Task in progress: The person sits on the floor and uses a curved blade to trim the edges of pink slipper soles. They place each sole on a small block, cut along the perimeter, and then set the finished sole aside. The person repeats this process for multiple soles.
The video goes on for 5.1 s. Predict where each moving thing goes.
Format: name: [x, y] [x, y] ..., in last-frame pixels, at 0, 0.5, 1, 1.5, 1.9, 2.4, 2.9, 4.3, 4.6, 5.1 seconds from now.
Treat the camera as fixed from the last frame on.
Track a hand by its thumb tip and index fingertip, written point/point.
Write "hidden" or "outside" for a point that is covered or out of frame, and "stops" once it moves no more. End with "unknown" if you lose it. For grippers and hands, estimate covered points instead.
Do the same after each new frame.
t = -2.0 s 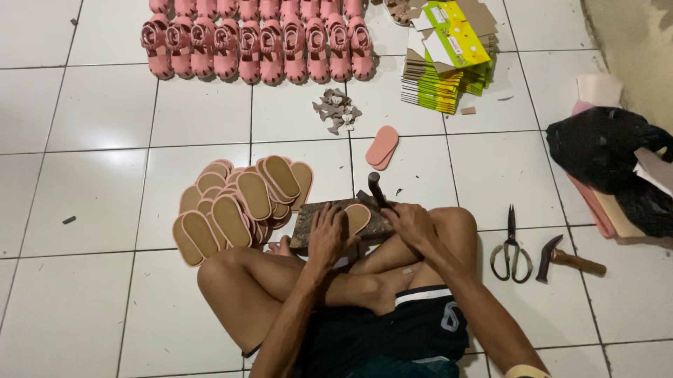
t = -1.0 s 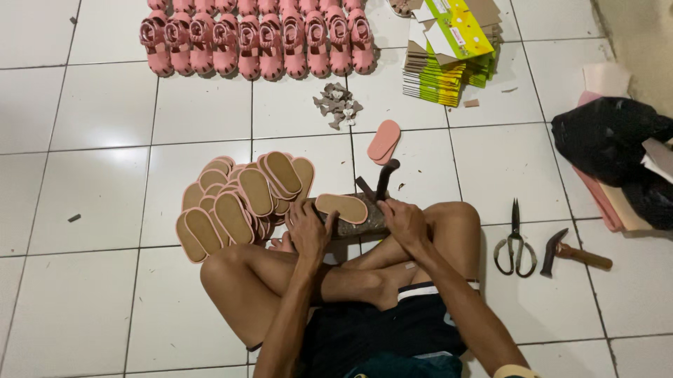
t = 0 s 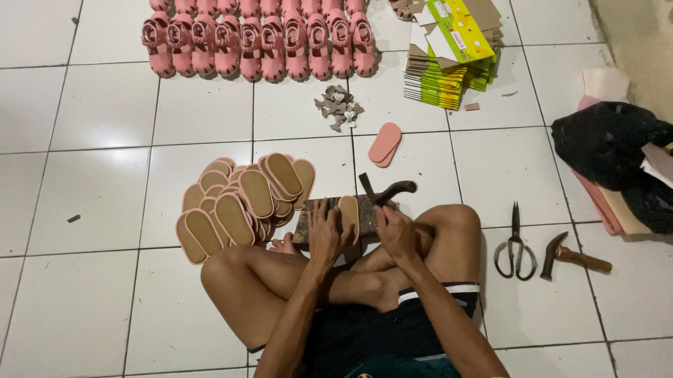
hammer with dark curved handle: [387, 193] [377, 185] [396, 187] [438, 229] [462, 235] [443, 229] [484, 215] [452, 243] [458, 240] [482, 237]
pink and tan slipper sole: [348, 219] [349, 218] [351, 218] [372, 246] [358, 273] [360, 283] [371, 275] [367, 233] [377, 252] [367, 276]
left hand: [352, 225]/[337, 208] [351, 227]/[337, 209] [356, 230]/[343, 208] [366, 250]/[366, 238] [362, 257]/[361, 252] [368, 270]/[366, 266] [380, 272]/[373, 260] [365, 236]/[363, 224] [381, 255]/[379, 243] [373, 257]/[372, 257]
right hand: [374, 210]/[380, 220] [372, 208]/[379, 216] [378, 207]/[380, 216] [384, 243]/[391, 235] [412, 257]/[417, 247] [411, 269]/[417, 258] [430, 254]/[436, 247] [402, 252]/[403, 247] [401, 257]/[404, 251] [429, 262]/[432, 254]

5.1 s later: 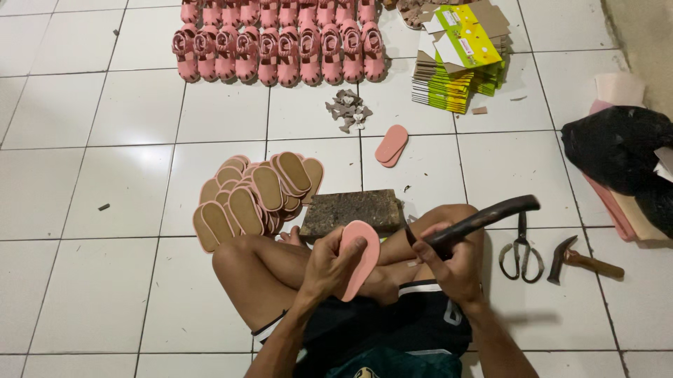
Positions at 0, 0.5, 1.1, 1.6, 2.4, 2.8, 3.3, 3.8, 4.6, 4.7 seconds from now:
hammer with dark curved handle: [468, 225] [474, 225] [476, 221] [465, 219] [466, 220] [486, 216] [487, 245] [477, 230] [480, 203] [491, 203]
pink and tan slipper sole: [356, 258] [363, 262] [378, 236] [345, 214] [356, 216] [348, 213] [353, 215] [358, 220] [366, 225] [365, 223]
left hand: [361, 240]/[363, 242] [372, 243]/[370, 244] [375, 240]/[358, 231] [363, 217]/[363, 215] [371, 223]/[376, 222] [366, 219]/[367, 219] [370, 222]/[371, 223] [374, 231]/[379, 232] [386, 241]/[386, 241] [388, 243]/[387, 240]
right hand: [416, 247]/[421, 241] [414, 251]/[422, 245] [406, 233]/[420, 229] [417, 232]/[421, 224] [414, 239]/[423, 229] [428, 232]/[436, 223] [414, 246]/[426, 235] [415, 245]/[426, 237] [426, 245]/[436, 238] [424, 244]/[434, 238]

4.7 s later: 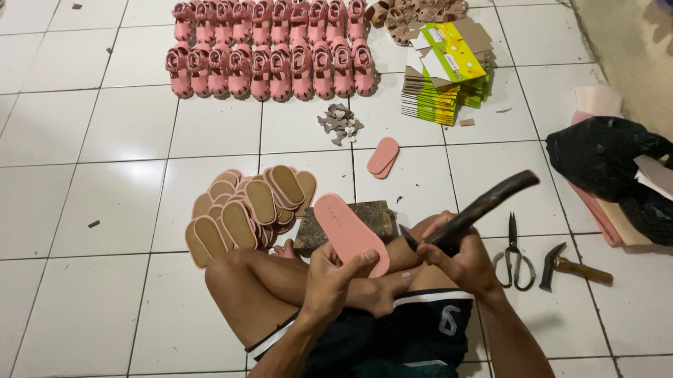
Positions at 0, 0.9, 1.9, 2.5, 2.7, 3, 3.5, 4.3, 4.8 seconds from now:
hammer with dark curved handle: [471, 213] [445, 216] [452, 239] [445, 235] [455, 234] [451, 245] [476, 226] [465, 232] [468, 241]
pink and tan slipper sole: [351, 235] [354, 243] [348, 280] [360, 279] [352, 271] [354, 275] [353, 266] [373, 265] [378, 287]
left hand: [374, 254]/[373, 252] [375, 266]/[373, 258] [365, 286]/[359, 262] [356, 266]/[367, 244] [361, 257]/[367, 249] [364, 261]/[371, 257] [361, 253]/[366, 245] [386, 265]/[387, 245] [360, 260]/[395, 253]
right hand: [409, 254]/[419, 249] [406, 259]/[416, 250] [386, 262]/[401, 250] [382, 260]/[392, 250] [404, 251]/[410, 242] [404, 262]/[415, 252] [419, 251]/[433, 232] [401, 256]/[414, 238] [399, 269]/[413, 248]

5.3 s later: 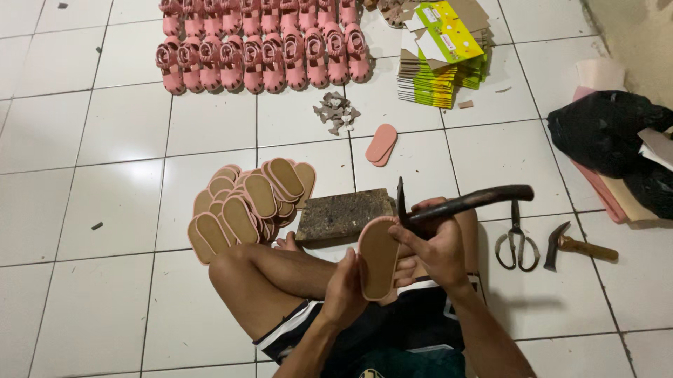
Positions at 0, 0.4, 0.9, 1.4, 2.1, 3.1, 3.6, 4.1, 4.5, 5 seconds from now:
hammer with dark curved handle: [455, 206] [457, 216] [437, 229] [425, 226] [429, 219] [427, 225] [462, 152] [433, 225] [432, 218] [437, 198]
pink and tan slipper sole: [379, 258] [353, 230] [339, 218] [345, 214] [358, 219] [377, 213] [410, 135] [397, 148] stops
left hand: [353, 246]/[391, 235] [333, 228]/[363, 210] [330, 218]/[344, 200] [336, 214]/[330, 197] [344, 216]/[353, 212] [374, 249]/[372, 230] [307, 218]/[305, 210] [391, 227]/[392, 210] [403, 231]/[390, 213] [368, 237]/[371, 233]
right hand: [394, 231]/[410, 214] [411, 219]/[412, 224] [390, 239]/[398, 231] [379, 239]/[386, 224] [389, 228]/[390, 216] [389, 235]/[388, 228] [414, 153]/[417, 151] [405, 217]/[399, 213] [413, 211]/[401, 206] [423, 191]/[411, 192]

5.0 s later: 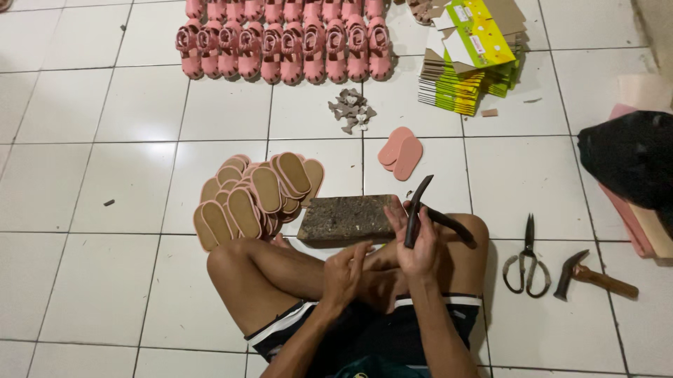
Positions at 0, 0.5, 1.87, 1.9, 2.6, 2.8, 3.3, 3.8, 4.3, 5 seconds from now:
hammer with dark curved handle: [440, 218] [414, 207] [357, 212] [357, 213] [375, 226] [394, 229] [402, 259] [425, 235] [399, 195] [409, 196]
pink and tan slipper sole: [312, 178] [310, 174] [243, 169] [242, 167] [284, 196] [318, 222] [351, 247] [362, 215] [349, 209] [366, 211]
dark rectangular work block: [349, 218] [349, 218] [338, 214] [337, 214] [339, 217] [344, 215] [344, 215] [344, 215] [344, 215] [335, 226]
left hand: [362, 250]/[367, 245] [305, 192]/[323, 164] [235, 140]/[226, 141] [233, 138]/[225, 136] [254, 200]/[254, 187] [290, 227]/[289, 222] [324, 257]/[325, 249] [347, 209]/[347, 203] [342, 209]/[324, 201] [363, 200]/[348, 194]
right hand: [425, 209]/[412, 209] [381, 209]/[388, 205] [368, 205]/[363, 187] [368, 205]/[364, 187] [365, 214]/[367, 202] [368, 214]/[379, 202] [357, 255]/[359, 254] [393, 217]/[392, 213] [372, 199]/[380, 193] [378, 203]/[382, 211]

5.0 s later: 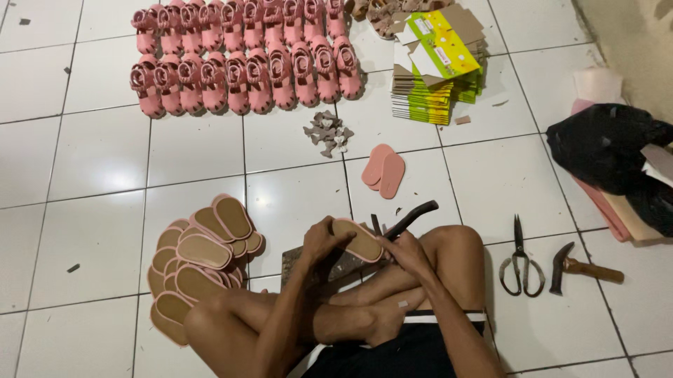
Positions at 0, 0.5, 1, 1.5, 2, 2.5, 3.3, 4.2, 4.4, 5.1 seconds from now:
hammer with dark curved handle: [403, 224] [402, 224] [426, 223] [502, 202] [642, 234] [615, 285] [532, 244] outside outside hidden
pink and tan slipper sole: [356, 240] [306, 250] [334, 240] [396, 218] [558, 168] [530, 189] [175, 315] outside outside hidden
dark rectangular work block: [328, 262] [340, 258] [363, 231] [417, 203] [553, 197] [580, 184] [580, 184] hidden hidden hidden
left hand: [355, 233]/[338, 228] [291, 249]/[293, 254] [314, 238]/[323, 238] [376, 217]/[378, 216] [565, 147]/[548, 158] [525, 181]/[514, 183] [146, 356]/[136, 328] outside outside unknown
right hand: [372, 236]/[377, 243] [374, 236]/[385, 239] [397, 216]/[402, 214] [471, 200]/[478, 195] [609, 213]/[613, 216] [572, 260]/[572, 260] [444, 303]/[438, 297] [402, 5]/[398, 15] outside unknown

